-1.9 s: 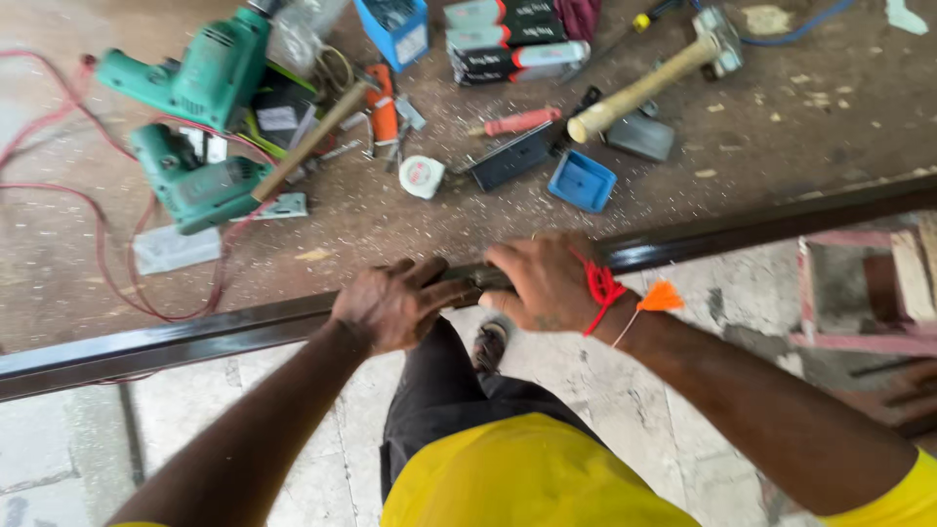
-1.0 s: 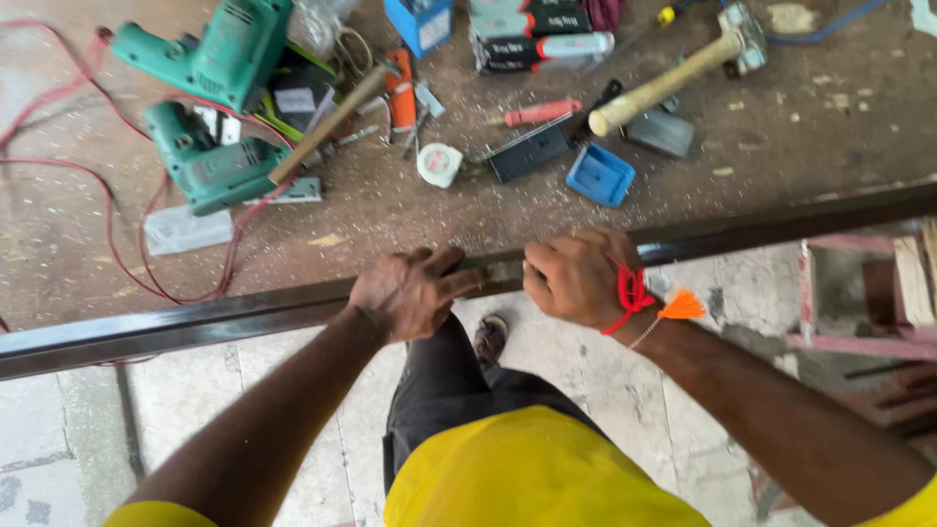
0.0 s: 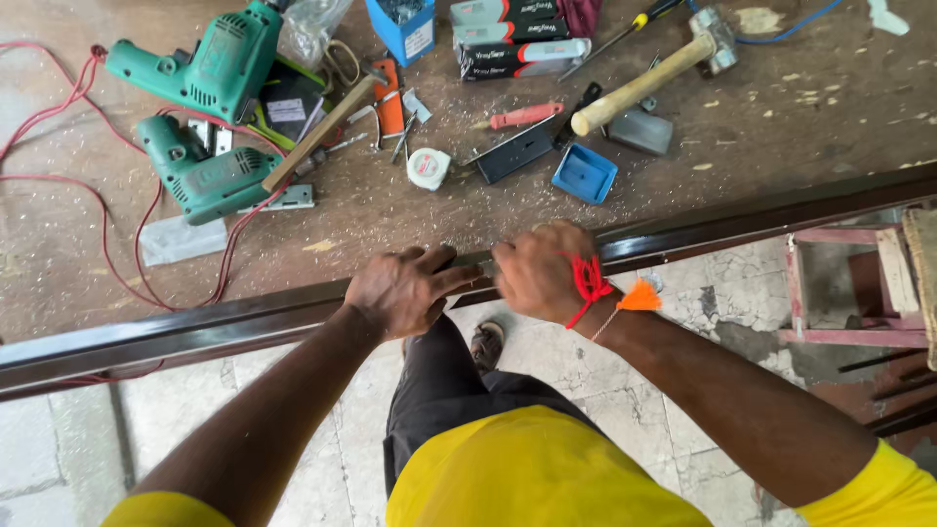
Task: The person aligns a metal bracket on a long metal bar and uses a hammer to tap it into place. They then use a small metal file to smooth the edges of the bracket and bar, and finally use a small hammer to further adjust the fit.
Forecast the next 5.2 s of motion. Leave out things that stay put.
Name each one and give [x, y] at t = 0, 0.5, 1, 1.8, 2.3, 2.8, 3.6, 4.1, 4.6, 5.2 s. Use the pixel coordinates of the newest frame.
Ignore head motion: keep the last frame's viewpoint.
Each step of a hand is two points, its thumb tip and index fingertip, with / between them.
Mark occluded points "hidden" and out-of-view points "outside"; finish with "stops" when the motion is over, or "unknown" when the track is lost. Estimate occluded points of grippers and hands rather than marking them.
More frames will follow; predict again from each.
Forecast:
steel try square: [505, 267] [511, 269] [535, 263] [563, 249] [529, 160] [508, 118] stops
left hand: [437, 311]/[479, 272] [446, 309]/[478, 275] [452, 306]/[461, 255] [452, 299]/[461, 254] [454, 290]/[456, 248] [447, 285]/[458, 244] [449, 281]/[466, 261] [457, 271]/[461, 254] [471, 268]/[452, 270] [456, 260]/[453, 260]
right hand: [496, 263]/[516, 264] [493, 267]/[511, 268] [523, 262]/[543, 261] [544, 246]/[561, 249] [517, 148]/[536, 153] [499, 242]/[498, 223] [493, 271]/[485, 259] [481, 276]/[485, 260] [477, 279]/[482, 268] [482, 288]/[480, 267]

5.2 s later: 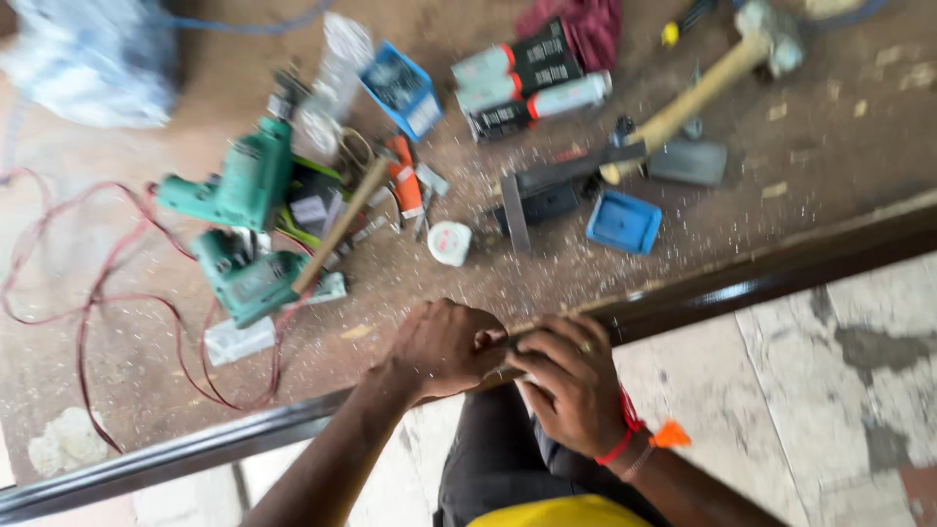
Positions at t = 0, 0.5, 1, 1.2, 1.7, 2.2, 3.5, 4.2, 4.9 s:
small wooden-handled hammer: [344, 220] [344, 220] [344, 220] [318, 227] [344, 190] [353, 187] [767, 425] [687, 441] [630, 471]
flat orange metal blade: [404, 176] [404, 176] [384, 144] [375, 145] [313, 168] [328, 209] [538, 438] [545, 427] [526, 421]
left hand: [492, 346]/[490, 343] [406, 182]/[391, 170] [402, 182]/[387, 165] [402, 190]/[382, 167] [338, 199]/[323, 177] [343, 229]/[311, 223] [507, 415]/[515, 420] [519, 403]/[537, 394] [520, 388]/[518, 389]
right hand: [521, 382]/[515, 360] [578, 365]/[571, 345] [657, 221]/[662, 203] [596, 189]/[598, 175] [521, 212]/[521, 200] [468, 230]/[466, 224] [752, 415]/[731, 389] [682, 472]/[677, 411] [630, 477]/[631, 450]

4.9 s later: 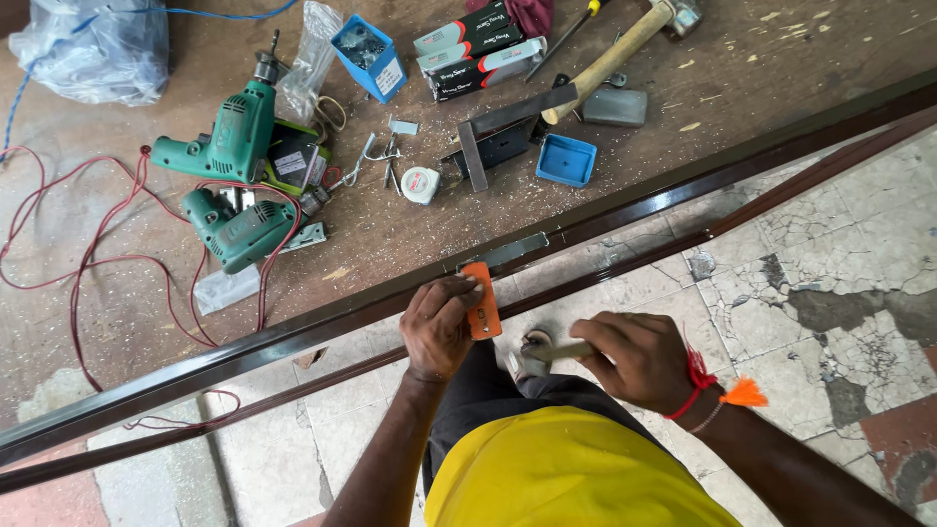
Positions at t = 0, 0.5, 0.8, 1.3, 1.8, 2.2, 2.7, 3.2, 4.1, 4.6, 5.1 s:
steel try square: [492, 124] [492, 124] [492, 124] [492, 124] [492, 124] [492, 124] [492, 124] [492, 124] [469, 68] [539, 141] [469, 222]
small wooden-handled hammer: [574, 351] [556, 336] [570, 378] [596, 294] [604, 246] [555, 280] [573, 253] [402, 238] [418, 230] stops
flat orange metal blade: [480, 300] [485, 298] [472, 291] [445, 244] [433, 243] [423, 245] [415, 249] [406, 255] stops
left hand: [481, 293]/[478, 292] [480, 293]/[479, 293] [467, 283]/[468, 282] [456, 252]/[445, 243] [442, 247]/[436, 244] [426, 244]/[426, 243] [414, 247]/[414, 241] [403, 252]/[401, 242] [400, 247]/[399, 248] stops
right hand: [572, 351]/[572, 327] [557, 346]/[580, 334] [577, 376]/[591, 351] [601, 304]/[602, 295] [613, 259]/[599, 258] [569, 295]/[552, 291] [562, 260]/[545, 233] [420, 237]/[398, 223] [489, 91]/[484, 63] [581, 136]/[550, 133] [501, 217]/[487, 224]

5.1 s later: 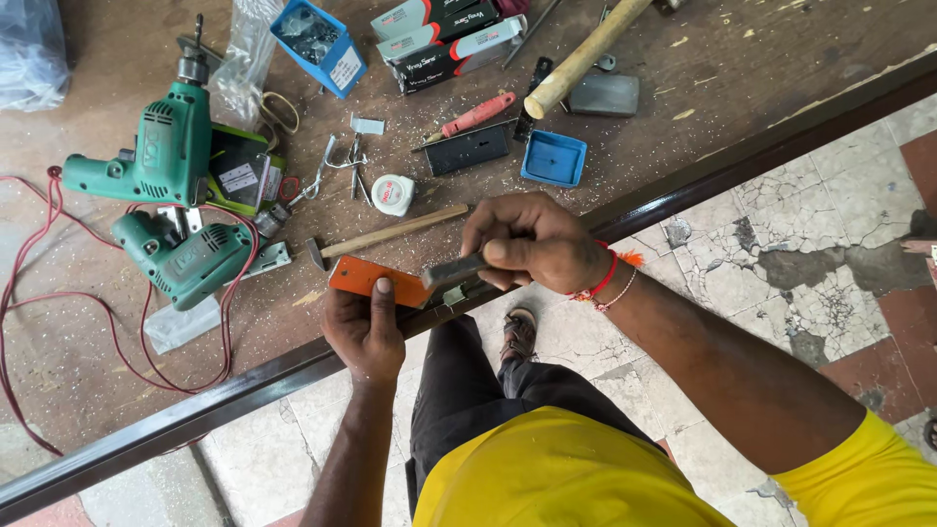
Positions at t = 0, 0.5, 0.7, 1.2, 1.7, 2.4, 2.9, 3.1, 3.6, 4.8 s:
steel try square: [461, 269] [566, 205] [548, 201] [458, 278] [563, 215] [581, 128] [596, 62] [589, 34] stops
small wooden-handled hammer: [389, 231] [389, 231] [389, 231] [389, 231] [389, 231] [389, 231] [389, 231] [389, 231] [387, 229] [444, 108]
flat orange metal blade: [381, 283] [381, 283] [383, 282] [381, 280] [408, 276] [435, 259] [428, 260] [433, 256] [434, 258] [435, 248]
left hand: [380, 282]/[376, 276] [382, 281]/[377, 276] [382, 279]/[379, 275] [384, 279]/[380, 275] [409, 273]/[407, 269] [441, 259]/[433, 252] [433, 257]/[424, 256] [439, 262]/[430, 258] [440, 259]/[429, 249] [444, 263]/[437, 253]
right hand: [495, 252]/[478, 256] [578, 213]/[539, 207] [548, 202]/[528, 212] [461, 290]/[466, 269] [570, 222]/[552, 223] [607, 50]/[584, 71] [646, 19]/[627, 24] [616, 1]/outside [442, 217]/[441, 191] [537, 129]/[525, 138]

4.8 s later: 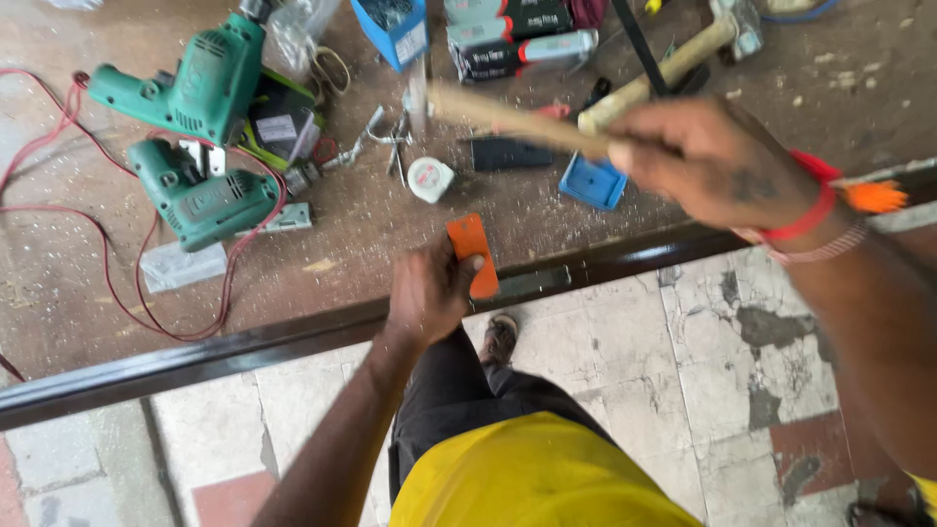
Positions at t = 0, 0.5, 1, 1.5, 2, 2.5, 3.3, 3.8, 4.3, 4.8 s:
small wooden-handled hammer: [527, 126] [560, 96] [571, 149] [578, 188] [586, 195] [738, 274] [556, 436] [585, 448] [572, 395] [541, 376]
flat orange metal blade: [473, 256] [478, 269] [481, 271] [476, 270] [479, 274] [507, 368] [493, 362] [483, 354] [378, 307] [381, 308]
left hand: [479, 272]/[473, 261] [483, 272]/[467, 271] [483, 272]/[463, 275] [480, 275]/[469, 269] [480, 273]/[461, 274] [509, 363]/[495, 367] [497, 352]/[499, 328] [480, 347]/[491, 326] [395, 304]/[395, 312] [398, 303]/[399, 304]
right hand: [620, 168]/[598, 173] [670, 147]/[621, 112] [720, 154]/[689, 115] [675, 229]/[630, 194] [659, 237]/[637, 204] [765, 386]/[751, 335] [589, 437]/[617, 416] [622, 452]/[631, 433] [594, 441]/[573, 378] [555, 410]/[538, 378]

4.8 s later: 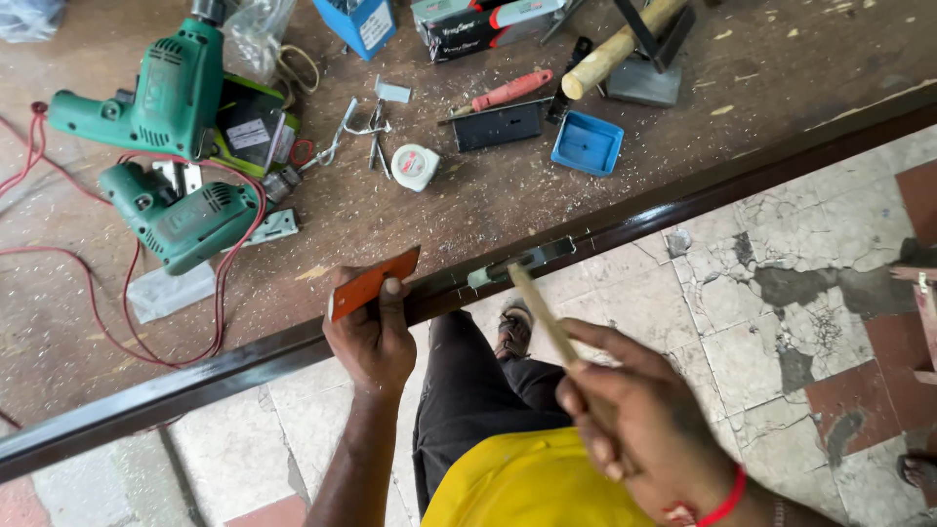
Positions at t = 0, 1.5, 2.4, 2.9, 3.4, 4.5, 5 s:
small wooden-handled hammer: [556, 334] [597, 338] [661, 323] [656, 332] [652, 334] [587, 361] [631, 323]
flat orange metal blade: [375, 283] [374, 281] [369, 279] [373, 274] [382, 273] [402, 263] [410, 270]
left hand: [393, 274]/[394, 276] [394, 273]/[393, 274] [391, 282]/[377, 266] [394, 279]/[376, 262] [394, 277]/[383, 264] [407, 261]/[408, 266] [414, 267]/[413, 261]
right hand: [574, 367]/[553, 336] [643, 377]/[617, 339] [684, 385]/[677, 338] [674, 394]/[652, 378] [678, 394]/[649, 386] [626, 411]/[604, 367] [655, 348]/[639, 316]

